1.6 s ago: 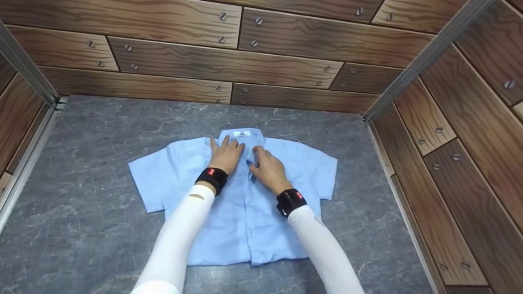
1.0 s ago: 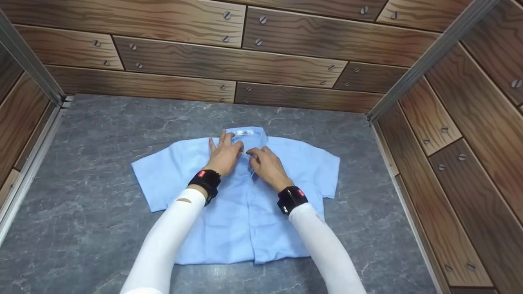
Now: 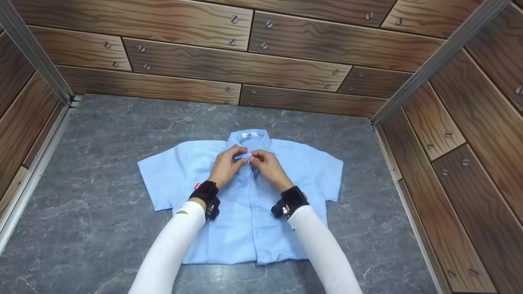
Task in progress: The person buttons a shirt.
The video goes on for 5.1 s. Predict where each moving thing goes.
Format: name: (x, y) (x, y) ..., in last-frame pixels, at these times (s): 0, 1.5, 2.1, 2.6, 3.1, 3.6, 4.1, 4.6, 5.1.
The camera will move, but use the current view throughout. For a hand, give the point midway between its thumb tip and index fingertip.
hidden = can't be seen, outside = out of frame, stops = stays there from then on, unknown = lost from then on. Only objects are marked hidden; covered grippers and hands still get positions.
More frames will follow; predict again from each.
right hand: (257, 162) (266, 163) (269, 162) (264, 161) stops

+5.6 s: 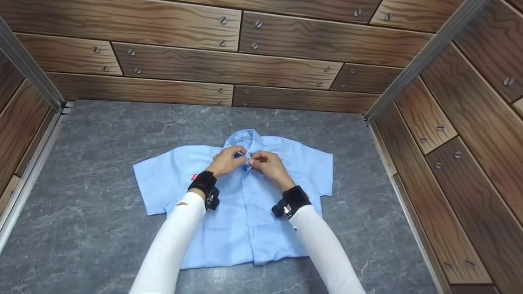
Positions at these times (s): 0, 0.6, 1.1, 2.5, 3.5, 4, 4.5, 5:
right hand: (258, 165) (259, 164) (259, 165) (259, 165) (261, 152) (259, 159) (261, 159) (263, 159)

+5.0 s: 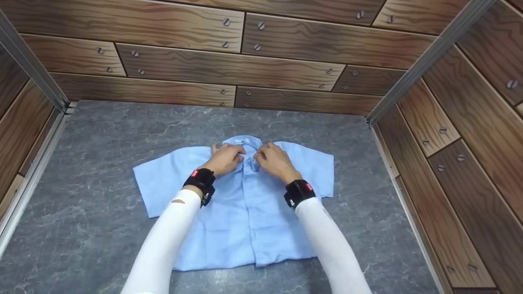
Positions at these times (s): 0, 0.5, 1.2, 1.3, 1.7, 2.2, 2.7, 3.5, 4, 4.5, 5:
light blue short-sleeved shirt: (243, 200) (243, 200) (243, 199) (243, 199) (247, 196) (246, 195) (246, 192) stops
left hand: (252, 162) (254, 162) (256, 158) (256, 156) (244, 157) (235, 167) unknown
right hand: (265, 160) (264, 159) (265, 156) (265, 154) (269, 151) (275, 156) unknown

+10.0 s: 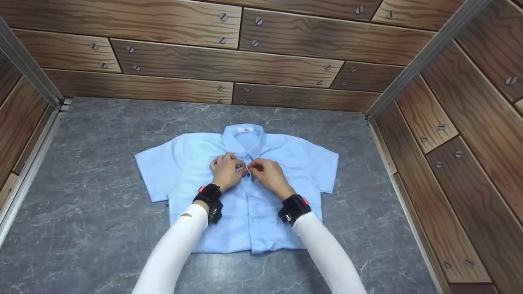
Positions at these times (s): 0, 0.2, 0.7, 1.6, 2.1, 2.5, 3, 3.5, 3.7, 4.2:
left hand: (254, 172) (254, 172) (254, 173) (254, 171) (252, 172) (251, 173) (241, 166) (237, 167) (236, 166) (248, 182)

